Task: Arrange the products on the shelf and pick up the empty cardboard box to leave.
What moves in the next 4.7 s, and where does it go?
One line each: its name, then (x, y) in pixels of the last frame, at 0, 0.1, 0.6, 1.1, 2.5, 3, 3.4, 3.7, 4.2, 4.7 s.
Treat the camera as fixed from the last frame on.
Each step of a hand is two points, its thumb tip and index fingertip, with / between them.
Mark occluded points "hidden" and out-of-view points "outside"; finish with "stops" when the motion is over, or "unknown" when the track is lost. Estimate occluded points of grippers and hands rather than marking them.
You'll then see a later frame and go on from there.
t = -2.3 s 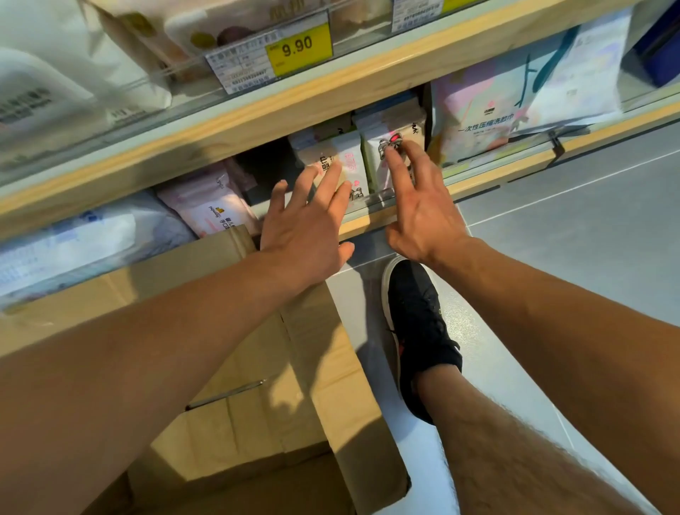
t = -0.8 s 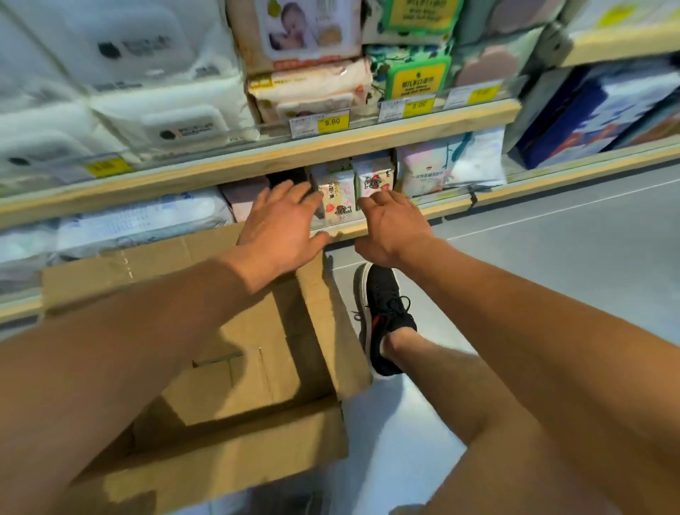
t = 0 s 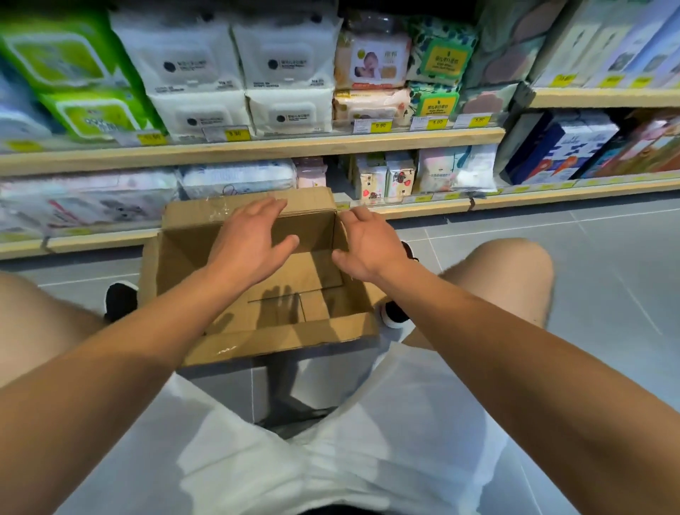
open brown cardboard box: (271, 285) (271, 285) (271, 285) (275, 284) (195, 214) outside hidden hidden hidden hidden
left hand: (296, 233)/(283, 195) (275, 245)/(260, 206) (183, 280)/(154, 252) (193, 299)/(153, 279) outside unknown
right hand: (332, 248)/(341, 214) (313, 258)/(322, 222) (252, 280)/(254, 247) (332, 269)/(355, 240) (349, 122)/(326, 81) outside unknown

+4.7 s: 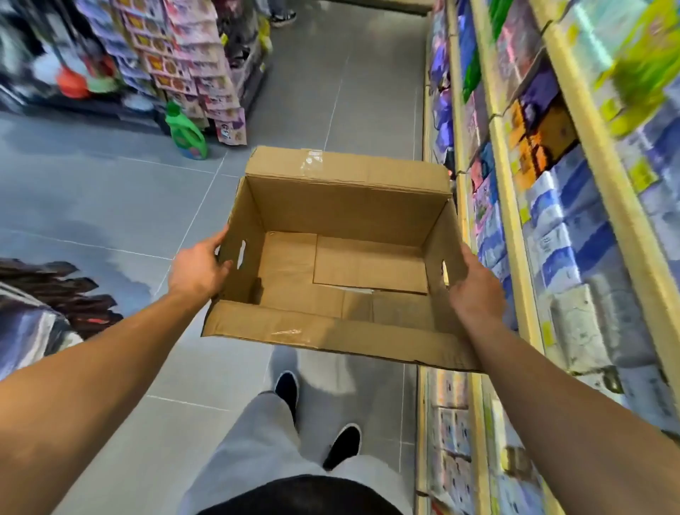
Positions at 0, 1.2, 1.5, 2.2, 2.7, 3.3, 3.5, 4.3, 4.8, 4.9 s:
open brown cardboard box: (344, 265) (376, 39) (374, 16) outside outside outside outside outside outside outside
left hand: (231, 258)/(226, 222) (310, 27)/(308, 8) (314, 9)/outside outside outside outside outside outside outside outside
right hand: (457, 278)/(465, 240) (448, 52)/(452, 30) (437, 24)/(441, 3) outside outside outside outside outside outside outside

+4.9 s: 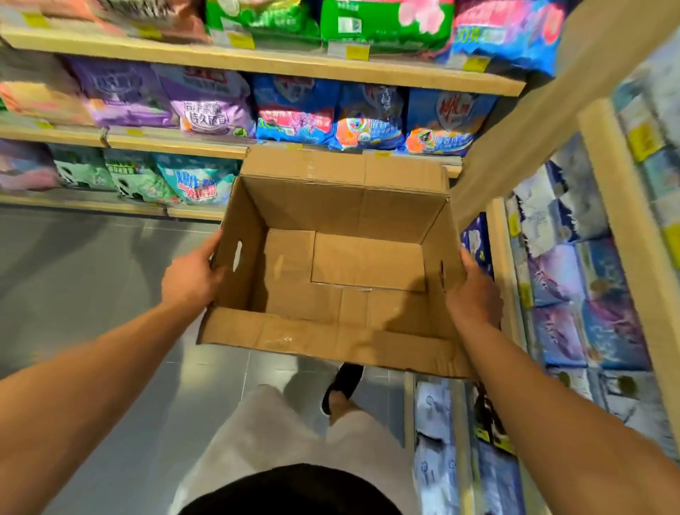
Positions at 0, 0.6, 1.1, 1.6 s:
left hand: (227, 262)/(224, 223) (271, 266)/(270, 247) (289, 271)/(287, 257) (298, 271)/(292, 253)
right hand: (465, 281)/(465, 244) (411, 283)/(414, 259) (396, 286)/(397, 269) (390, 276)/(398, 256)

